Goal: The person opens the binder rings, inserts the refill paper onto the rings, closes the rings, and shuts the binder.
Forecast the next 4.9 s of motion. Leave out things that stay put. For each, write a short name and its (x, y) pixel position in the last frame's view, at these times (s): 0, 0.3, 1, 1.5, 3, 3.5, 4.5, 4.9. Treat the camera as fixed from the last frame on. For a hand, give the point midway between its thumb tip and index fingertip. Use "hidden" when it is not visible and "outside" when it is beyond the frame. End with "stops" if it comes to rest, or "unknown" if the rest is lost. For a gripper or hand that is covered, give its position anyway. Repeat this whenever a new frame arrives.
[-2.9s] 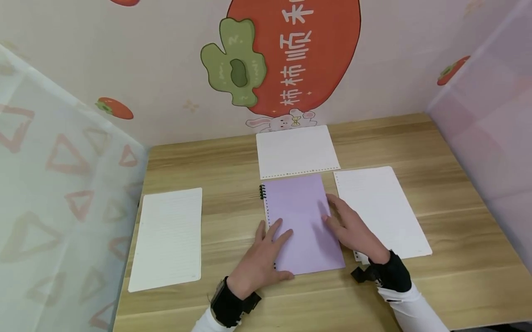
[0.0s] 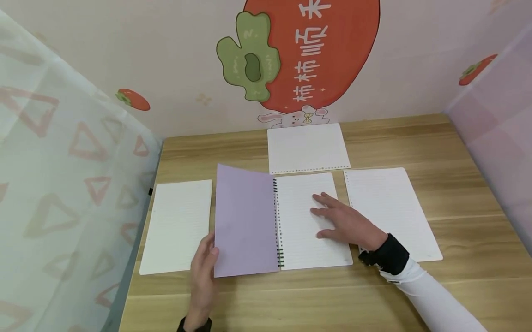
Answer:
left hand: (212, 237) (210, 226) (213, 224) (213, 225) (215, 227) (247, 195) (269, 180) (269, 180)
right hand: (312, 224) (312, 225) (312, 225) (312, 225) (313, 224) (302, 200) (272, 179) (272, 179)

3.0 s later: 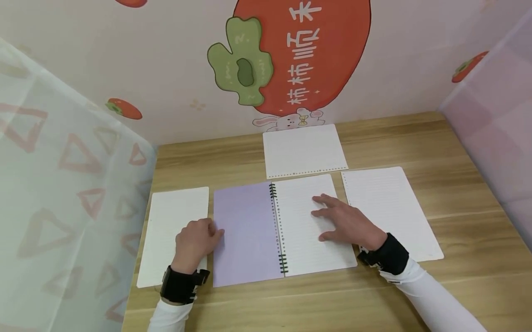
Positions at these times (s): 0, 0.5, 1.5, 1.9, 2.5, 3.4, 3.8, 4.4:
left hand: (213, 235) (244, 201) (266, 184) (266, 185) (266, 188) (266, 199) stops
right hand: (313, 228) (301, 203) (269, 183) (270, 184) (274, 186) (272, 198) stops

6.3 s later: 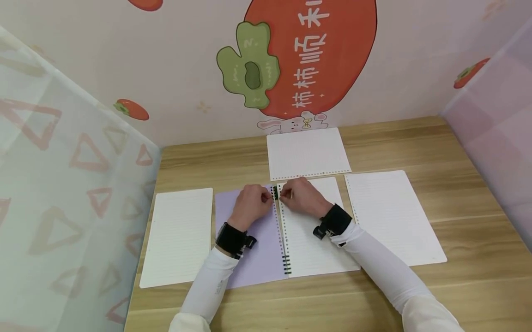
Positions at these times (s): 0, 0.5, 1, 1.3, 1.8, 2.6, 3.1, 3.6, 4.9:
left hand: (266, 201) (266, 220) (279, 250) (281, 259) (280, 260) (280, 260) (279, 261) (283, 281) (278, 280)
right hand: (278, 199) (284, 214) (283, 251) (283, 260) (282, 260) (282, 261) (283, 262) (286, 279) (284, 281)

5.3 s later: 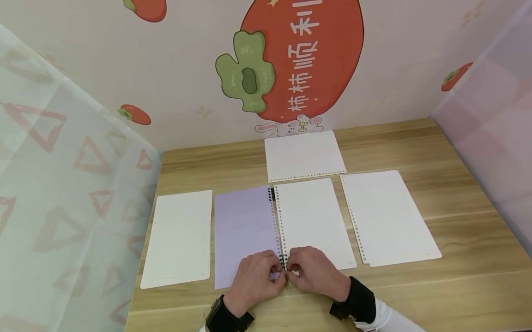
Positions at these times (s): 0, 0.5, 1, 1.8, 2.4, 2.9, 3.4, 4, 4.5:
left hand: (277, 276) (276, 274) (272, 274) (285, 254) (347, 230) (360, 244) (359, 244) (361, 235) (342, 203)

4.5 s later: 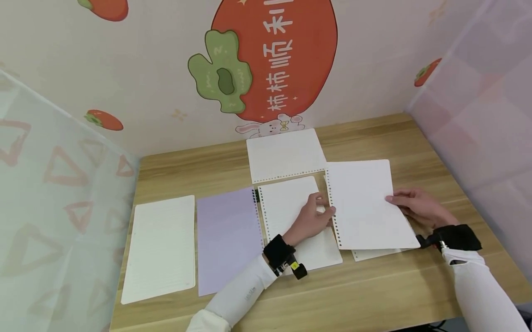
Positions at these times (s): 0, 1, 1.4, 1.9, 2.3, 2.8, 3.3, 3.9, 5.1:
white punched refill sheet: (366, 204) (310, 211) (304, 216) (297, 219) stops
left hand: (325, 201) (279, 205) (269, 208) (258, 206) (254, 201) (262, 203) (262, 205) (265, 229) (273, 268)
right hand: (384, 201) (339, 213) (331, 220) (323, 222) (320, 224) (321, 224) (321, 225) (320, 227) (327, 221)

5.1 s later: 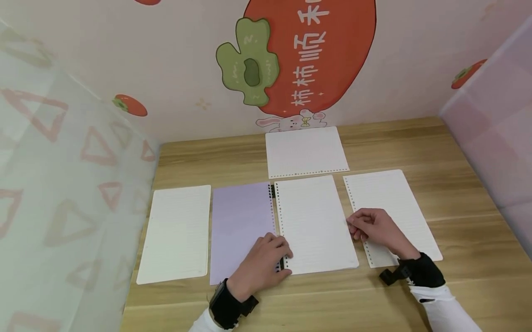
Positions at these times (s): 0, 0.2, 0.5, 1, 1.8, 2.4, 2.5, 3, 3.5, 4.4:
left hand: (289, 267) (289, 268) (290, 264) (324, 240) (361, 244) (361, 244) (360, 244) (361, 244) (361, 244) (339, 199)
right hand: (347, 224) (351, 221) (359, 215) (394, 203) (401, 206) (408, 199) (409, 199) (412, 198) (418, 213) (407, 222)

